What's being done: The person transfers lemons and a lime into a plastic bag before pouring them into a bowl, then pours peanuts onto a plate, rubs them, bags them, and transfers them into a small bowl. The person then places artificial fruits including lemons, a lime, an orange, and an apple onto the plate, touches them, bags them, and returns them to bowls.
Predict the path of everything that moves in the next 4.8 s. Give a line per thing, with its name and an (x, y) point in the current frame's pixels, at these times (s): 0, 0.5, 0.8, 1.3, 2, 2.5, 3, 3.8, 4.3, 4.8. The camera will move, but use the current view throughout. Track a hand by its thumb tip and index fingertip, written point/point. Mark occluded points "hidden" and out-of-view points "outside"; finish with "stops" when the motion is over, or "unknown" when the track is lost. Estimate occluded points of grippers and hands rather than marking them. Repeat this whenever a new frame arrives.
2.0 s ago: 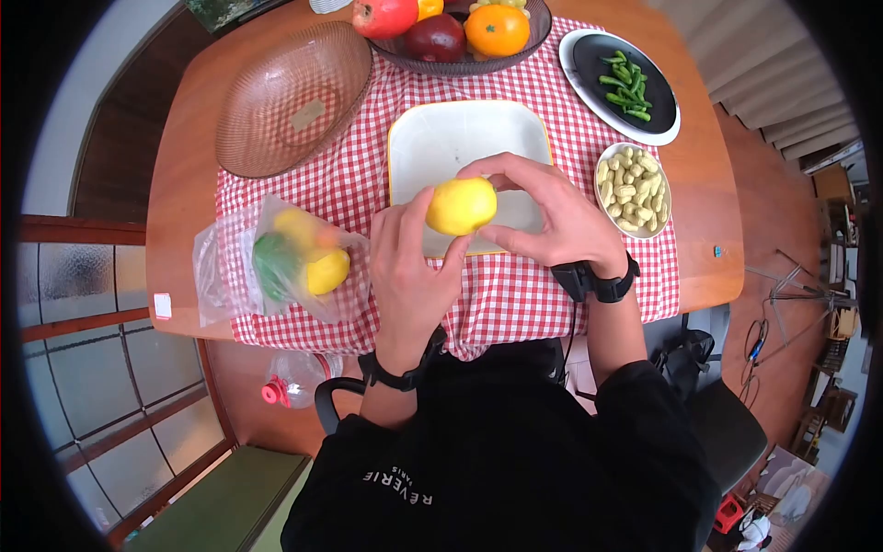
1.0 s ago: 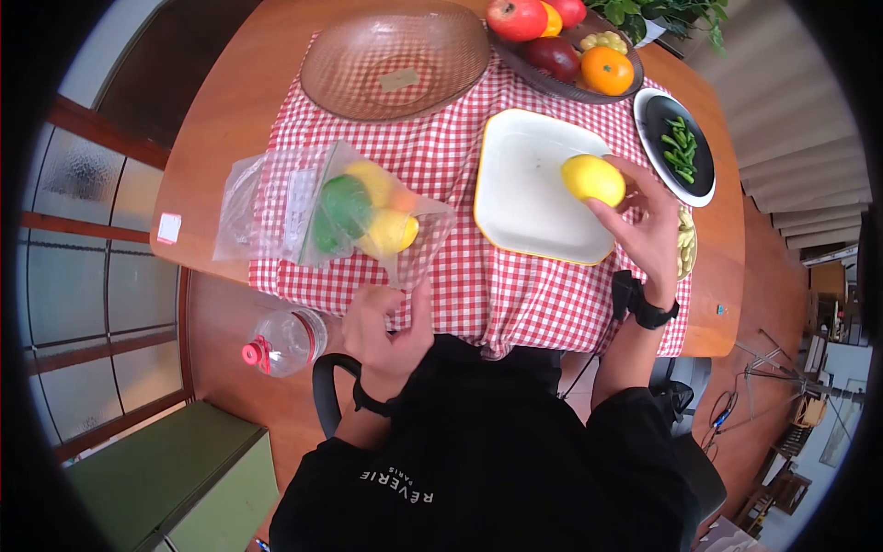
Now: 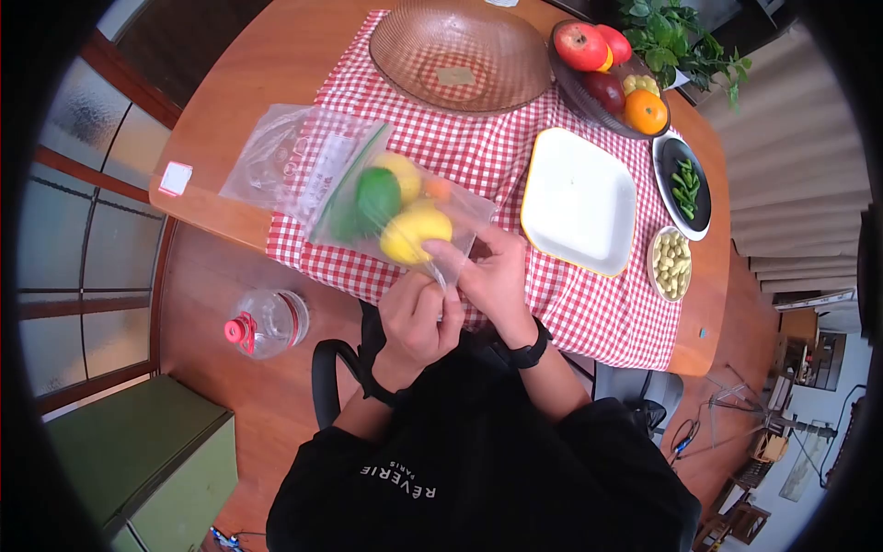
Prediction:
yellow lemon: (411, 237) (414, 249) (391, 242) (380, 249) (401, 232) (396, 242) (409, 232) (440, 237) (373, 125) (500, 46)
yellow lemon: (428, 218) (428, 218) (415, 217) (410, 227) (424, 235) (434, 240) (442, 218) (451, 205) (482, 130) (539, 15)
yellow lemon: (397, 175) (397, 175) (392, 177) (400, 183) (446, 187) (439, 186) (421, 161) (419, 161) (512, 131) (570, 28)
green lime: (378, 195) (378, 195) (365, 198) (372, 200) (416, 185) (404, 187) (391, 179) (403, 178) (467, 200) (553, 87)
green lime: (346, 221) (346, 221) (335, 224) (334, 205) (381, 185) (374, 190) (370, 196) hidden hidden (546, 58)
small orange fruit: (437, 189) (437, 189) (427, 196) (427, 212) (456, 225) (455, 225) (449, 189) (453, 177) (495, 84) (539, 3)
clear zip bag: (400, 207) (396, 208) (390, 201) (379, 204) (415, 198) (418, 211) (418, 195) (427, 194) (443, 113) (528, 44)
left hand: (450, 286)/(444, 289) (426, 290)/(411, 235) (446, 280)/(442, 249) (434, 274)/(435, 255) (447, 264)/(448, 247) (417, 295)/(398, 234) (406, 247)/(392, 210) (460, 238)/(454, 197) (479, 141)/(434, 81) (501, 23)/(483, 6)
right hand: (423, 245)/(435, 209) (430, 275)/(436, 227) (424, 269)/(429, 221) (413, 279)/(410, 251) (436, 274)/(446, 240) (481, 270)/(499, 276) (491, 222)/(493, 208) (491, 257)/(516, 190) (551, 211)/(553, 158) (609, 61)/(581, 53)

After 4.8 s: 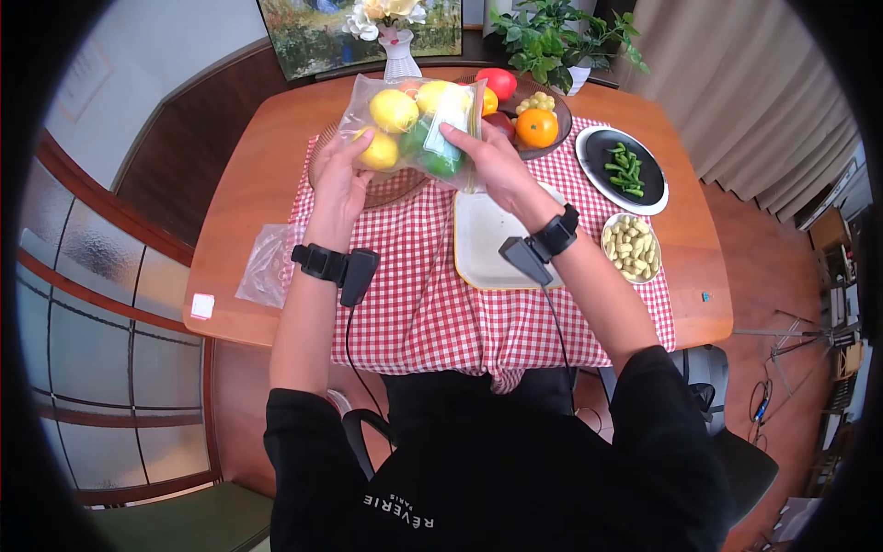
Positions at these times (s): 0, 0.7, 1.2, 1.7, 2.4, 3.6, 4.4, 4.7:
yellow lemon: (377, 149) (368, 159) (356, 164) stops
yellow lemon: (393, 110) (394, 168) (384, 183) stops
yellow lemon: (437, 98) (391, 121) (375, 151) stops
green lime: (439, 155) (417, 145) (408, 146) (409, 158) stops
green lime: (414, 139) (427, 132) (408, 136) (390, 141) stops
clear zip bag: (413, 128) (396, 130) (388, 117) (370, 84) (358, 211) (371, 253) (376, 263) (376, 263)
left hand: (369, 132)/(361, 120) (355, 141)/(357, 149) (347, 145)/(336, 132) (333, 137)/(297, 114) (280, 243)/(274, 234) (384, 268)/(375, 290) (387, 239)/(380, 266) (397, 256)/(385, 288)
right hand: (444, 119)/(437, 120) (404, 97)/(422, 105) (380, 88)/(395, 85) (377, 46)/(398, 52) (371, 145)/(377, 163) (419, 228)/(430, 221) (549, 187)/(553, 191) (558, 195)/(562, 196)

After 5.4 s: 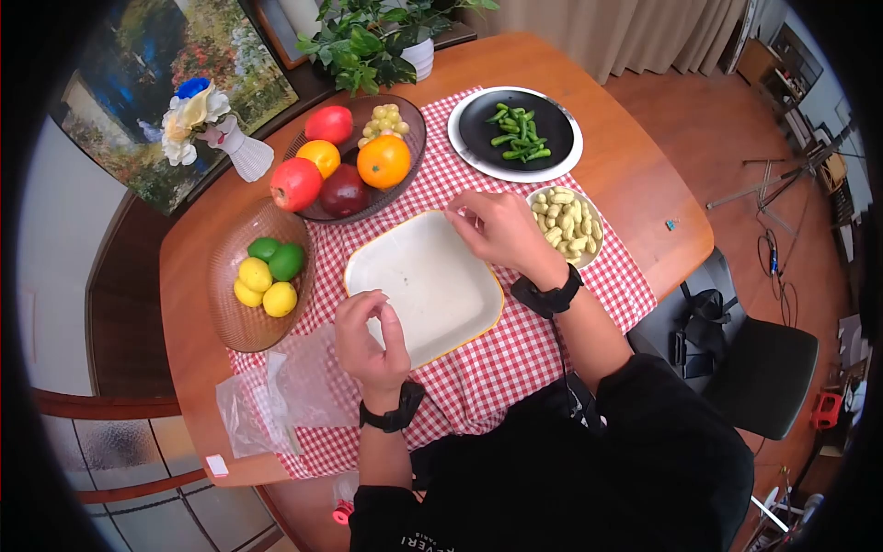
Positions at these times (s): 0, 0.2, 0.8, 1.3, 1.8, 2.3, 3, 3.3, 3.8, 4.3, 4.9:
orange: (384, 161) (384, 161) (384, 161) (384, 161) (379, 162) (419, 279) (414, 289) (413, 290) (411, 292) (403, 290) (415, 288)
left hand: (386, 307)/(373, 292) (352, 314)/(346, 302) (353, 312)/(343, 300) (350, 311)/(339, 297) (352, 312)/(341, 299) (391, 301)/(383, 282) (416, 312)/(412, 288) (414, 314)/(402, 292) (399, 313)/(402, 294) (391, 311)/(390, 292) (412, 312)/(397, 284)
right hand: (452, 216)/(458, 213) (456, 205)/(456, 197) (394, 123)/(378, 111) (363, 128)/(373, 111) (383, 190)/(380, 142) (441, 303)/(405, 256) (433, 313)/(408, 277) (436, 310)/(412, 267) (436, 311)/(411, 270) (438, 308)/(418, 274) (434, 303)/(417, 275)

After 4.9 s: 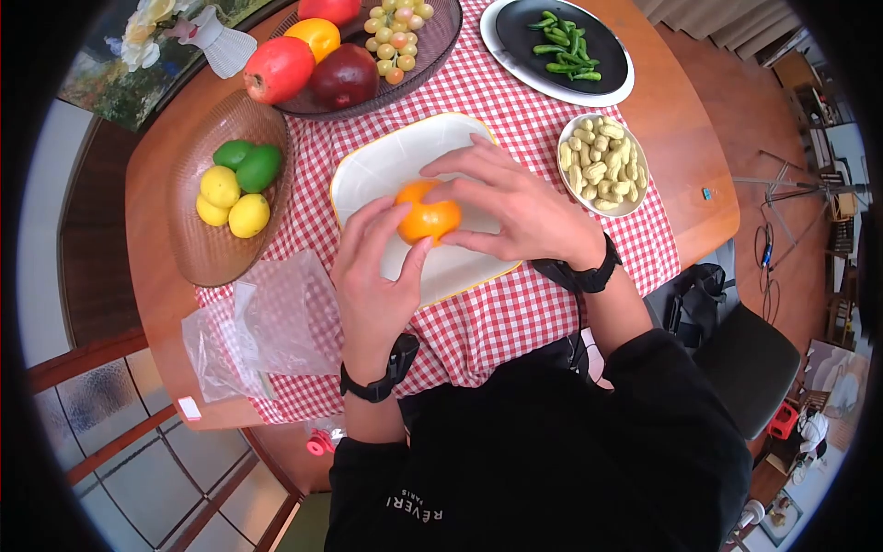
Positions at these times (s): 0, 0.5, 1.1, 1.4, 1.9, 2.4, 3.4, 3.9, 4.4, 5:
left hand: (420, 242)/(405, 204) (432, 249)/(429, 209) (418, 240)/(399, 197) (416, 232)/(400, 197) (433, 233)/(425, 175) (416, 225)/(393, 185) (414, 233)/(394, 188) (423, 248)/(399, 183) (423, 242)/(399, 193) (417, 247)/(405, 190)
right hand: (452, 235)/(435, 197) (448, 228)/(437, 175) (452, 227)/(437, 177) (451, 234)/(433, 180) (453, 212)/(442, 168) (444, 230)/(419, 185) (444, 242)/(410, 190) (447, 246)/(410, 190) (440, 241)/(421, 185) (450, 225)/(429, 178)

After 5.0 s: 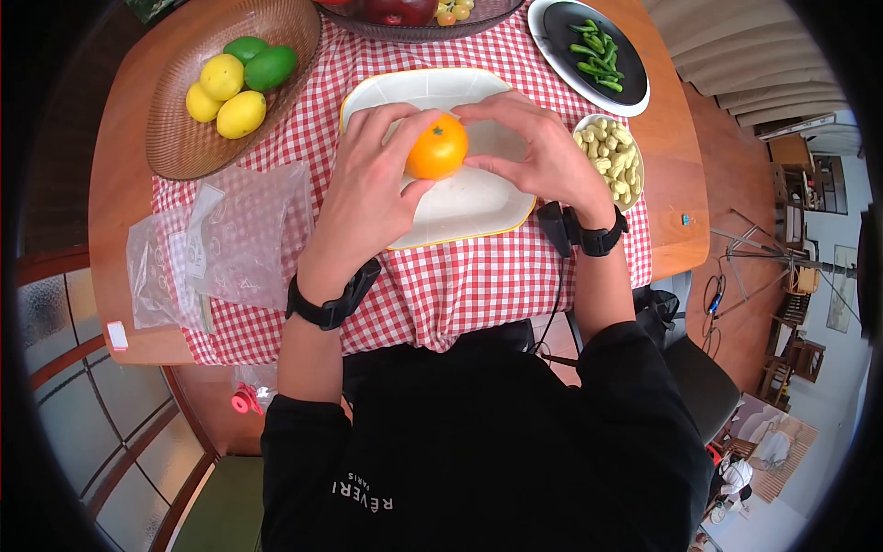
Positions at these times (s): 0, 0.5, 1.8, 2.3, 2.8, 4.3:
orange: (433, 145) (450, 155) (443, 153) (442, 156) (450, 146) (504, 84)
left hand: (424, 182)/(436, 116) (432, 190)/(435, 125) (430, 188)/(440, 118) (447, 192)/(457, 115) (439, 186)/(455, 120) (366, 141)/(375, 103)
right hand: (466, 167)/(459, 116) (470, 187)/(458, 125) (463, 179)/(448, 117) (460, 178)/(452, 121) (460, 192)/(459, 109) (503, 124)/(532, 55)

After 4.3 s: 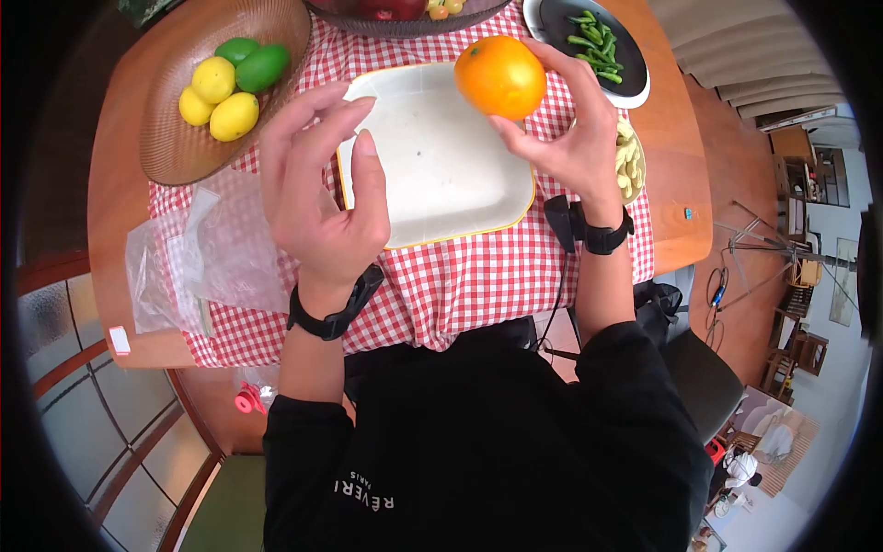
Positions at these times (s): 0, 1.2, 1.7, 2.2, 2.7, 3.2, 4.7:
clear zip bag: (237, 244) (230, 252) (239, 281) (253, 277) (244, 269) (272, 258) (272, 258)
orange: (499, 77) (344, 242) (282, 248) (251, 226) (235, 218) stops
left hand: (356, 141)/(362, 101) (272, 295)/(257, 290) (312, 343)/(296, 338) (320, 349)/(313, 350) (303, 337)/(282, 337) (298, 357)/(290, 358) (396, 12)/outside
right hand: (499, 118)/(527, 46) (348, 297)/(338, 219) (276, 304)/(277, 228) (268, 288)/(258, 237) (367, 292)/(315, 271) (501, 148)/(463, 105) (583, 99)/(574, 81)

